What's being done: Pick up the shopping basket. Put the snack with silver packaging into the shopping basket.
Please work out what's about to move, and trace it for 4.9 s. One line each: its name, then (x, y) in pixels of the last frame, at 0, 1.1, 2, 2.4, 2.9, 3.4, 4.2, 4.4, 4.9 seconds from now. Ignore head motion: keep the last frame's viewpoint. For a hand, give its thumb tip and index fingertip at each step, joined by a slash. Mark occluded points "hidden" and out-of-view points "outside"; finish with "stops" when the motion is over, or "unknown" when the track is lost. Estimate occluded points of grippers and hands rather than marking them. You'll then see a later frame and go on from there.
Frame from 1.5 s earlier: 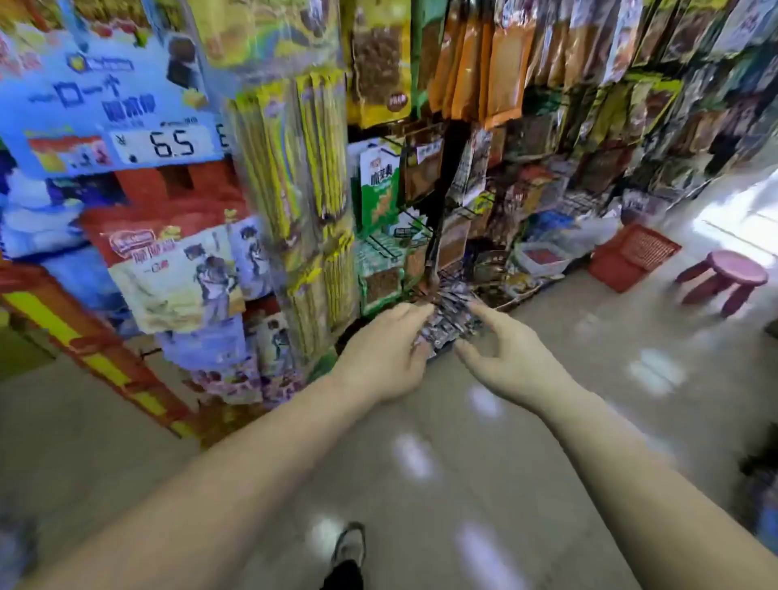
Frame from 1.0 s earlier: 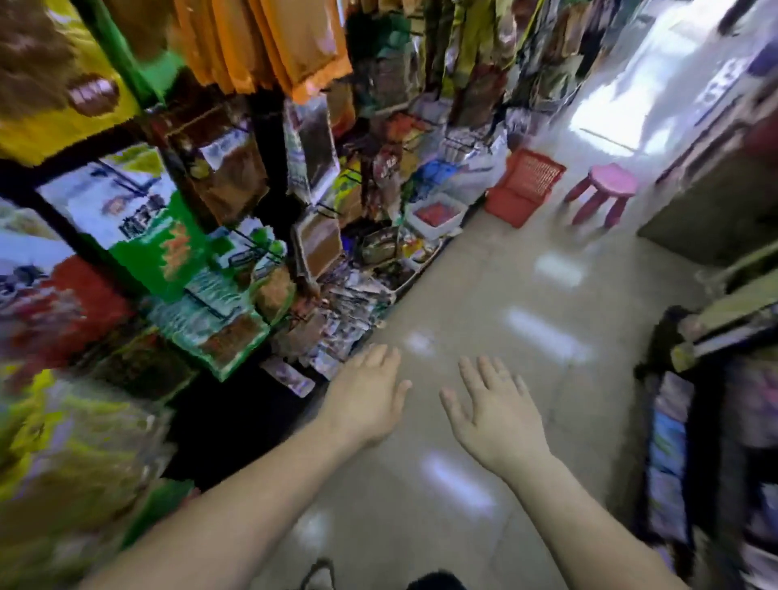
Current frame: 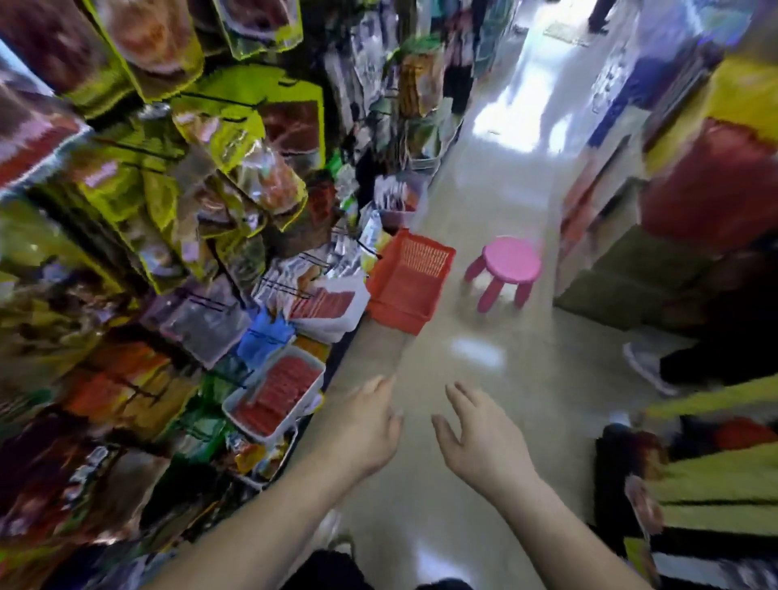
left hand: (403, 406)/(389, 382) (495, 128)/(482, 129) (474, 106)/(469, 115) (477, 109)/(474, 119) (435, 167)/(430, 173) (410, 227)/(406, 229) (400, 249)/(396, 251) (394, 251)/(387, 254) (393, 254)/(385, 257)
right hand: (436, 413)/(449, 381) (517, 122)/(514, 129) (474, 109)/(465, 116) (474, 114)/(466, 123) (436, 167)/(433, 174) (408, 222)/(404, 224) (396, 242)/(388, 247) (396, 242)/(386, 247) (398, 239)/(390, 240)

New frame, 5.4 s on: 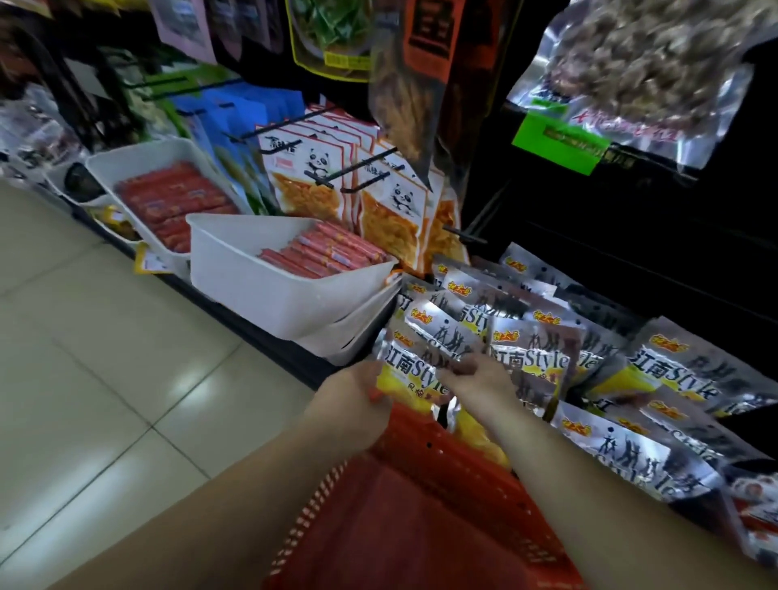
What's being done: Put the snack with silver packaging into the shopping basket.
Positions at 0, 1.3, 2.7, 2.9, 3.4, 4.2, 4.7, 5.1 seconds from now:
silver and yellow chip packet: (411, 375) (561, 439) (606, 408) (579, 396) (559, 364) (550, 439) (552, 442) (562, 395)
left hand: (379, 392)/(386, 395) (525, 405)/(507, 407) (643, 498)/(619, 358) (556, 457)/(594, 347) (569, 472)/(625, 376) (594, 447)/(579, 376) (525, 383)/(542, 346) (574, 440)/(572, 354)
right hand: (438, 371)/(448, 360) (665, 448)/(771, 353) (722, 452)/(717, 362) (710, 517)/(690, 381) (643, 486)/(695, 353) (669, 500)/(666, 386) (663, 507)/(685, 368) (680, 499)/(705, 369)

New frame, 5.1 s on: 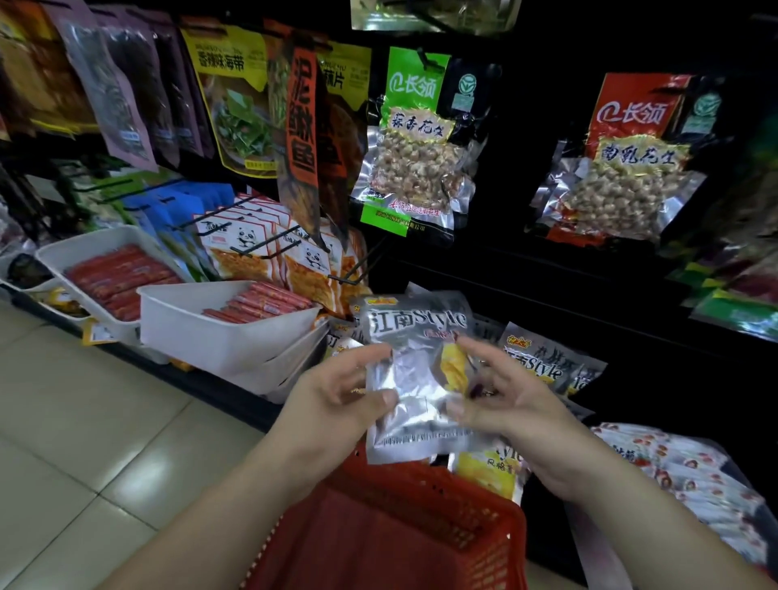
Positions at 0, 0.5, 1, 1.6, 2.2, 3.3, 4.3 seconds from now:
silver and yellow chip packet: (417, 377) (426, 398) (480, 404) (424, 406) (343, 380) (322, 414) (339, 426)
left hand: (393, 389)/(390, 340) (426, 444)/(437, 376) (464, 417)/(450, 395) (403, 413)/(401, 373) (302, 402)/(321, 388) (311, 420)/(320, 400) (351, 392)/(342, 404)
right hand: (445, 408)/(458, 337) (433, 390)/(427, 351) (503, 410)/(498, 383) (436, 394)/(444, 348) (358, 365)/(371, 353) (366, 461)/(357, 440) (382, 386)/(372, 372)

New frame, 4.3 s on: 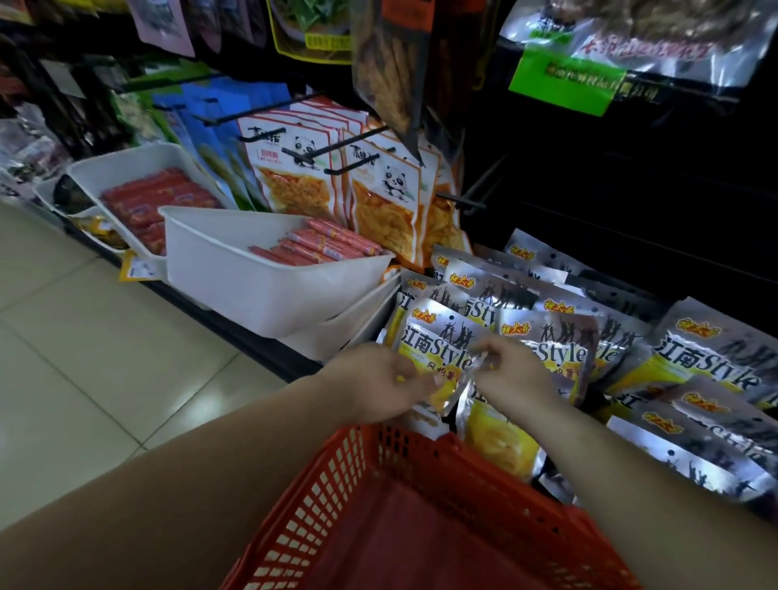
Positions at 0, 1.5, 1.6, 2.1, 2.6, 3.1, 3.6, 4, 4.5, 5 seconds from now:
silver and yellow chip packet: (435, 353) (645, 561) (674, 571) (697, 522) (713, 475) (699, 461) (717, 396) (748, 349) (749, 439) (701, 505)
left hand: (447, 377)/(425, 388) (561, 459)/(561, 440) (576, 471)/(583, 416) (551, 401)/(569, 344) (596, 423)/(537, 279) (574, 385)/(514, 322) (668, 457)/(616, 310) (598, 449)/(620, 338) (726, 553)/outside (645, 466)/(606, 337)
right hand: (480, 368)/(465, 347) (622, 481)/(653, 430) (629, 462)/(655, 401) (673, 434)/(686, 346) (714, 398)/(754, 321) (685, 436)/outside (704, 529)/(709, 327) (682, 501)/(760, 314) (696, 419)/(722, 327) (687, 453)/(695, 349)

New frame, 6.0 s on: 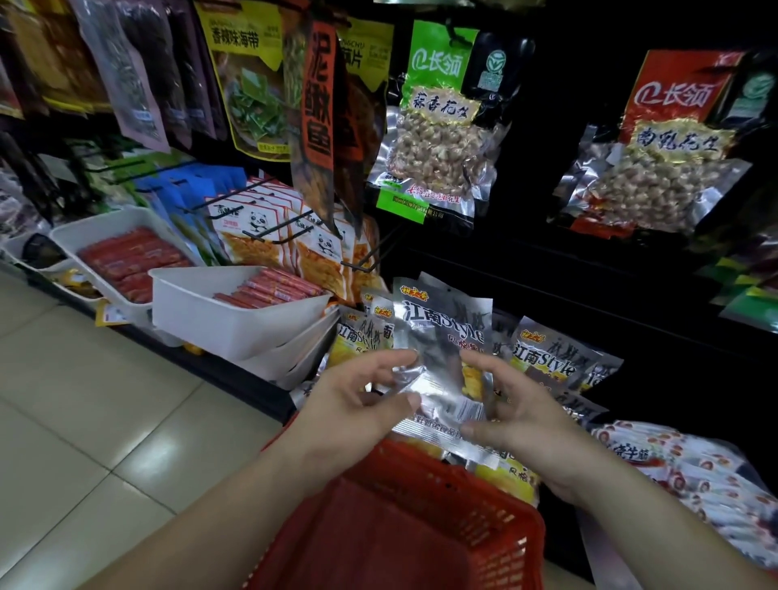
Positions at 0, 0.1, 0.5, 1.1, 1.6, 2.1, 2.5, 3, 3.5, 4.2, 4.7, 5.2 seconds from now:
silver and yellow chip packet: (440, 371) (437, 369) (449, 359) (409, 402) (396, 350) (343, 371) (344, 389) (359, 398) (358, 400) (359, 391) (362, 402) (363, 398)
silver and yellow chip packet: (349, 339) (349, 339) (349, 339) (349, 339) (349, 339) (349, 339) (349, 339) (349, 339) (349, 339) (343, 336) (355, 331) (364, 334)
left hand: (415, 394)/(418, 354) (413, 387)/(416, 360) (440, 430)/(460, 418) (405, 399)/(396, 349) (332, 359)/(348, 328) (322, 382)/(333, 387) (333, 365)/(342, 378) (353, 388)/(359, 392) (346, 383)/(355, 390) (343, 359)/(355, 361) (336, 385)/(354, 390) (356, 376)/(363, 378)
right hand: (452, 432)/(458, 348) (451, 431)/(457, 349) (435, 380)/(437, 329) (446, 396)/(458, 380) (420, 325)/(433, 308) (359, 370)/(361, 375) (349, 394)/(348, 391) (398, 390)/(396, 401) (369, 366)/(362, 392) (365, 336)/(368, 338) (392, 317)/(390, 322) (401, 319)/(400, 323)

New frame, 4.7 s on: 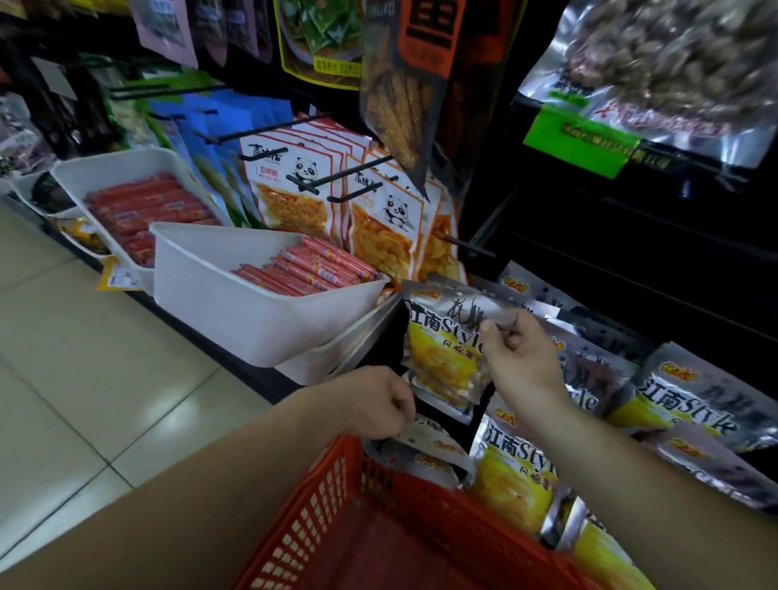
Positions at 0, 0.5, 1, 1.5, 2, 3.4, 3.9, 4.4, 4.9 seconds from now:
silver and yellow chip packet: (432, 439) (436, 437) (435, 444) (442, 440) (449, 444) hidden hidden hidden (469, 475)
silver and yellow chip packet: (446, 347) (465, 357) (482, 371) (484, 372) (481, 380) hidden outside outside outside
left hand: (396, 409)/(419, 418) (427, 404)/(434, 405) (412, 449)/(419, 442) (416, 439)/(434, 436) (415, 432)/(431, 434) (686, 570)/(667, 410) (563, 471)/(554, 502) (623, 549)/(603, 514) outside/(520, 559)
right hand: (488, 325)/(485, 331) (508, 330)/(503, 335) (525, 350)/(521, 358) (526, 352)/(522, 357) (519, 358)/(515, 367) (755, 515)/(738, 457) outside (725, 497)/(657, 494) outside/(608, 496)

